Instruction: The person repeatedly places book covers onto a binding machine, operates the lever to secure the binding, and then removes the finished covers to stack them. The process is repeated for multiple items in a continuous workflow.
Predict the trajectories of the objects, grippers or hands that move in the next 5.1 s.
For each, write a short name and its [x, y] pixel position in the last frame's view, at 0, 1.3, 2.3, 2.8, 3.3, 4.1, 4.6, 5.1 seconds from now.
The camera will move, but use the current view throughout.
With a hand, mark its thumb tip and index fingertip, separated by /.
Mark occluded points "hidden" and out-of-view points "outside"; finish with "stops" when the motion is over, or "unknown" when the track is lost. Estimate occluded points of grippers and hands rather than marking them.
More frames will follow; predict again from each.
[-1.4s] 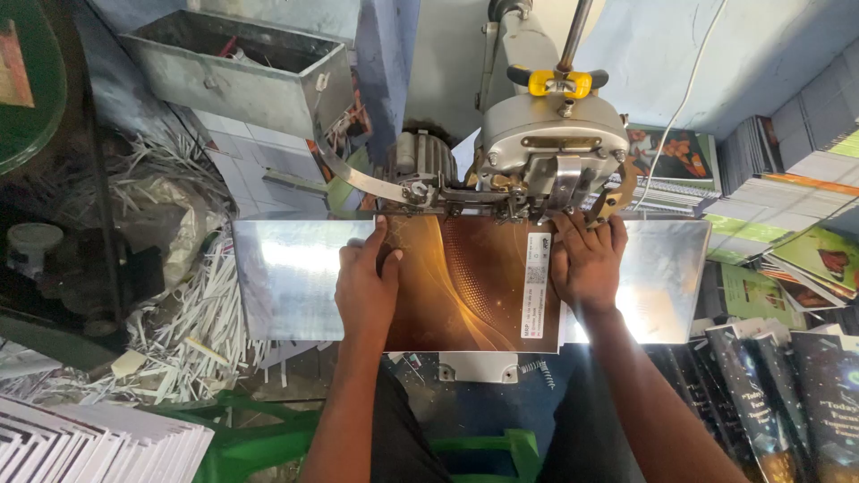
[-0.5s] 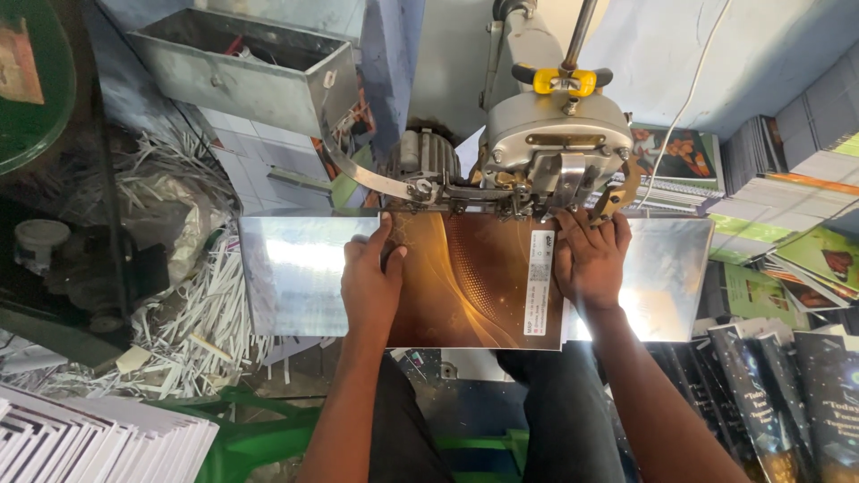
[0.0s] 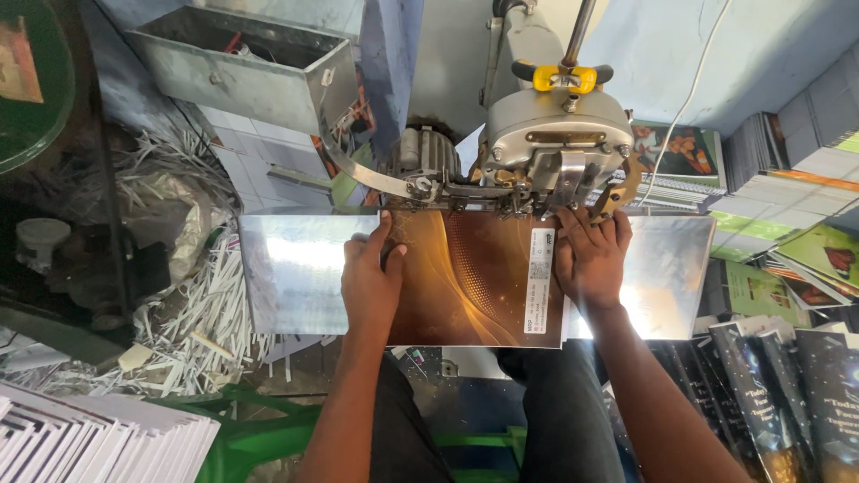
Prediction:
brown noteX notebook: [474, 278] [505, 275] [536, 278] [555, 277] [580, 277] [595, 279] stops
left hand: [404, 250]/[386, 215] [436, 247]/[423, 216] [462, 249]/[451, 221] [488, 248]/[478, 216] [500, 257]/[496, 223] [514, 259]/[508, 230] stops
right hand: [565, 238]/[560, 207] [597, 238]/[602, 211] [627, 239]/[624, 205] [551, 236]/[556, 209] [560, 235]/[567, 206] [574, 237]/[589, 222] [575, 236]/[587, 221] [601, 264]/[606, 209]

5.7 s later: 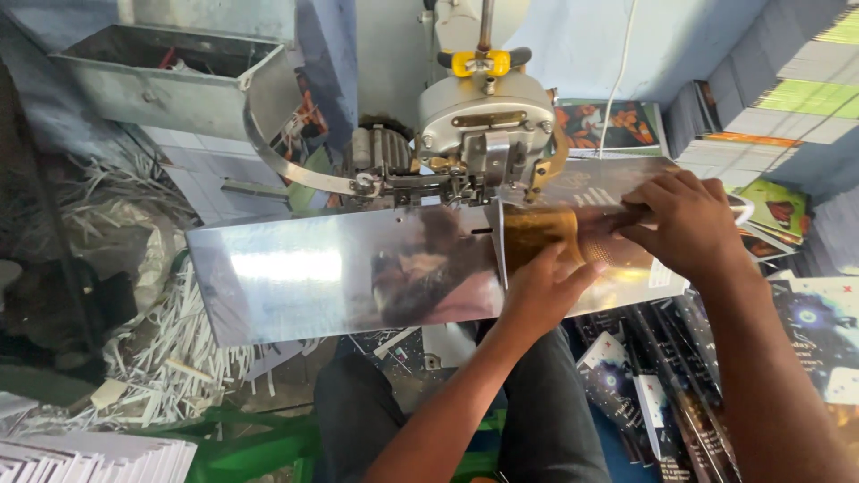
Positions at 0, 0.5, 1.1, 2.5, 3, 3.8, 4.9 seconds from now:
brown noteX notebook: [604, 235] [683, 274] [700, 307] [838, 384] outside [823, 350] [823, 350]
left hand: [602, 267]/[564, 245] [658, 260]/[658, 287] [636, 281]/[645, 286] [553, 259]/[557, 259] [555, 259]/[558, 263] [556, 257]/[559, 261] [435, 272]/[439, 263]
right hand: [622, 233]/[634, 203] [705, 301]/[713, 301] [719, 371]/[828, 358] [824, 425]/[813, 416] outside [772, 322]/[755, 321] [516, 255]/[509, 242]

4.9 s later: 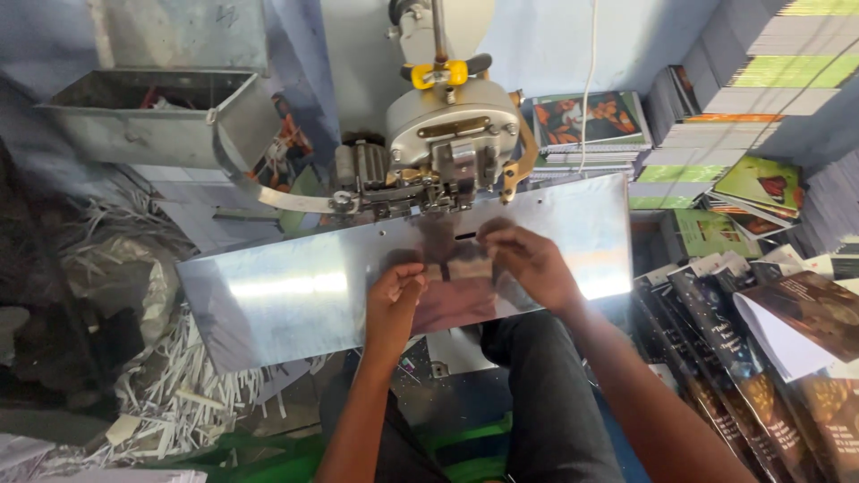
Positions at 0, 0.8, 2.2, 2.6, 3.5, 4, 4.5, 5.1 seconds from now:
brown noteX notebook: hidden hidden outside outside outside outside [8, 466] [172, 393]
left hand: [419, 279]/[422, 270] [225, 314]/[208, 295] outside outside outside outside outside [102, 428]/[105, 391]
right hand: [495, 255]/[487, 242] [391, 268]/[374, 240] [373, 270]/[363, 246] [220, 333]/[224, 307] outside [70, 469]/[79, 445] [219, 361]/[249, 299] [272, 356]/[264, 315]

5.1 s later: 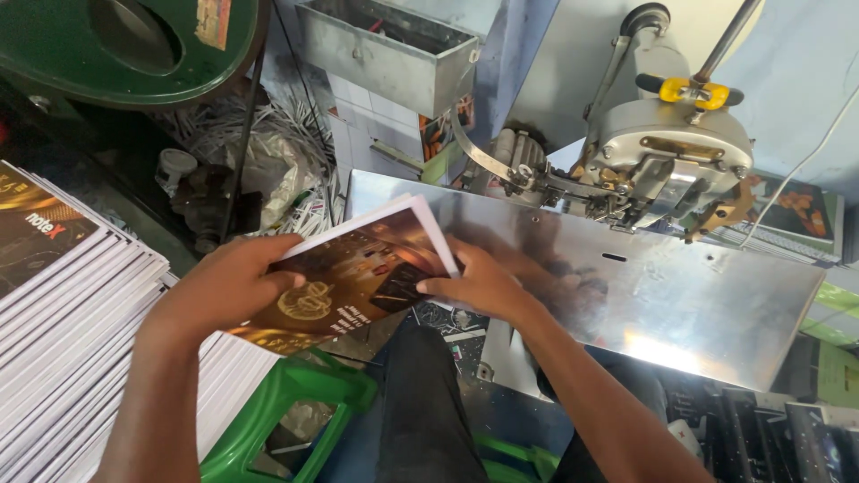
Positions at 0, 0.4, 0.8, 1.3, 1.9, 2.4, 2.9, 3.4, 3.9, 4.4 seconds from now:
brown noteX notebook: [342, 279] [370, 266] [389, 255] [391, 257] [377, 269] [377, 269] [352, 261] [343, 238] [341, 206] [385, 226]
left hand: [298, 280]/[305, 252] [331, 249]/[338, 218] [372, 224]/[373, 193] [310, 225]/[297, 218] [281, 294]/[294, 273] [312, 323]/[306, 296] [292, 305]/[284, 284] [261, 283]/[263, 252] [225, 184]/[245, 196] [299, 175]/[306, 169]
right hand: [422, 290]/[422, 252] [446, 296]/[440, 284] [464, 285]/[459, 283] [468, 291]/[464, 288] [458, 297]/[451, 290] [457, 295]/[451, 290] [447, 289]/[459, 233] [457, 314]/[446, 297] [424, 271]/[413, 251] [467, 221]/[460, 218]

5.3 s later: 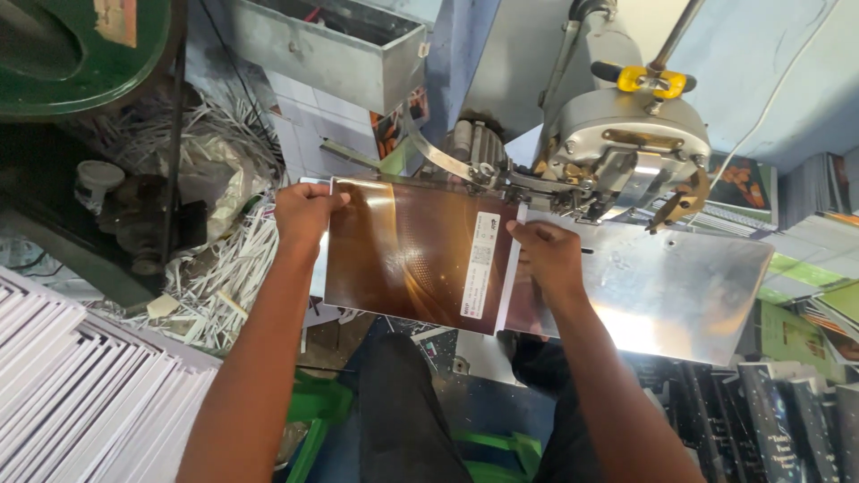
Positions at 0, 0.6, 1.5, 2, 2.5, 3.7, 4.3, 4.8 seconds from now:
brown noteX notebook: [420, 252] [480, 268] [509, 270] [512, 273] [513, 274] [567, 280] [578, 285] [577, 287]
left hand: [344, 197]/[334, 197] [404, 210]/[391, 213] [438, 212]/[422, 214] [441, 216]/[435, 189] [441, 216]/[437, 189] [497, 231]/[491, 198] [505, 236]/[500, 204] [507, 237]/[501, 206]
right hand: [512, 224]/[511, 234] [577, 234]/[575, 242] [610, 249]/[615, 217] [612, 253]/[618, 219] [616, 253]/[620, 218] [670, 257]/[676, 223] [683, 262]/[685, 226] [659, 255]/[671, 230]

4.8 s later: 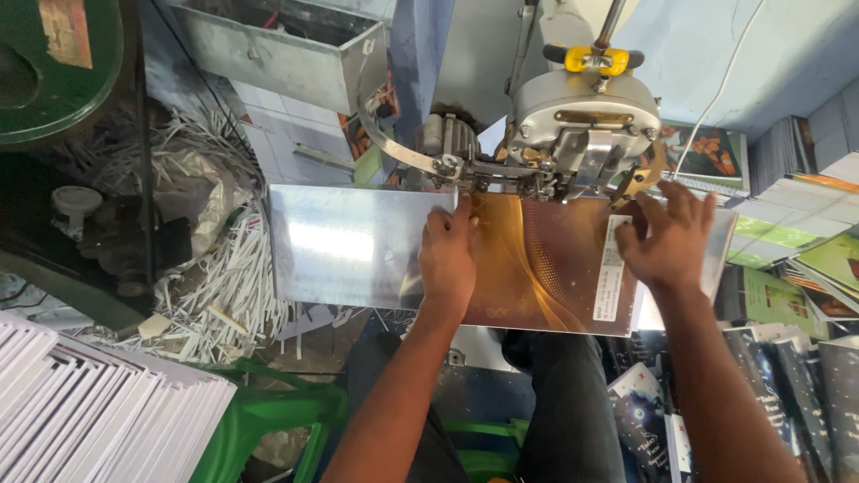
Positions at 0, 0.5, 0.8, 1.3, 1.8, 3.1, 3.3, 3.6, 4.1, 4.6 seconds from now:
brown noteX notebook: [548, 264] [577, 266] [600, 267] [610, 268] [618, 267] [675, 278] [735, 269] [797, 302] [783, 346] [723, 350]
left hand: [475, 221]/[466, 192] [498, 242]/[496, 197] [516, 244]/[514, 196] [526, 246]/[524, 211] [534, 245]/[534, 211] [642, 297]/[609, 273] [694, 262]/[678, 284] [740, 258]/[745, 273] [756, 274]/[750, 298] [716, 254]/[717, 271]
right hand: [624, 226]/[634, 200] [580, 224]/[581, 193] [578, 229]/[577, 198] [588, 228]/[584, 197] [597, 227]/[592, 195] [709, 253]/[728, 225] [761, 265]/[778, 253] [852, 322]/[855, 333] [799, 405]/[842, 395] [748, 443]/[725, 426]

